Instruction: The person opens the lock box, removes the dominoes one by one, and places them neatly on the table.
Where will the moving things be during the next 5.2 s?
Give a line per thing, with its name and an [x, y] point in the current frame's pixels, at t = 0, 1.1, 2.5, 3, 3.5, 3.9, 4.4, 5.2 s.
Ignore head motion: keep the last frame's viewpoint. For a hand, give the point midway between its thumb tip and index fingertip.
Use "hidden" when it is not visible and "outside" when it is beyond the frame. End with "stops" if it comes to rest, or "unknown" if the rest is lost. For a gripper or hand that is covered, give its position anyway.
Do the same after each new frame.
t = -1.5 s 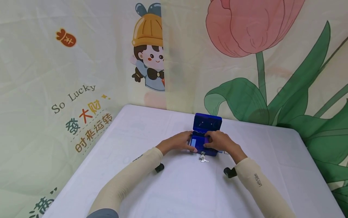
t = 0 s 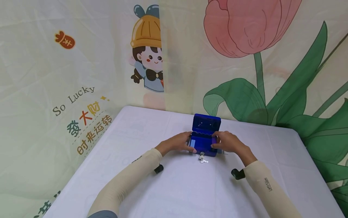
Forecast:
purple domino: [214, 140] [219, 142] [230, 145] [232, 148] stops
right hand: [202, 142] [208, 143] [218, 147] [220, 149] [220, 150] [220, 151] [220, 151] [204, 141]

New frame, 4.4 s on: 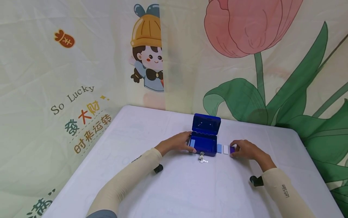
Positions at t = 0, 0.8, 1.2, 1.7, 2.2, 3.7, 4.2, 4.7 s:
right hand: [220, 151] [204, 141] [193, 140] [186, 141] [184, 143] [184, 143] [186, 143] [188, 143]

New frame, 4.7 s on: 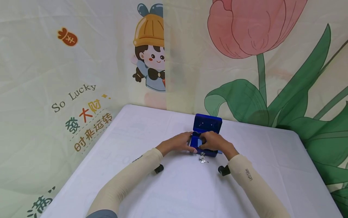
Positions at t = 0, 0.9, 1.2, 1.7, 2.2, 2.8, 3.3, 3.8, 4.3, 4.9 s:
light blue domino: [200, 142] [210, 140] [214, 141] [218, 141] [223, 144] [227, 145] [231, 147] [235, 148] [238, 150] [239, 151]
right hand: [190, 143] [200, 140] [203, 141] [208, 141] [212, 144] [216, 146] [220, 147] [224, 148] [228, 150] [228, 152]

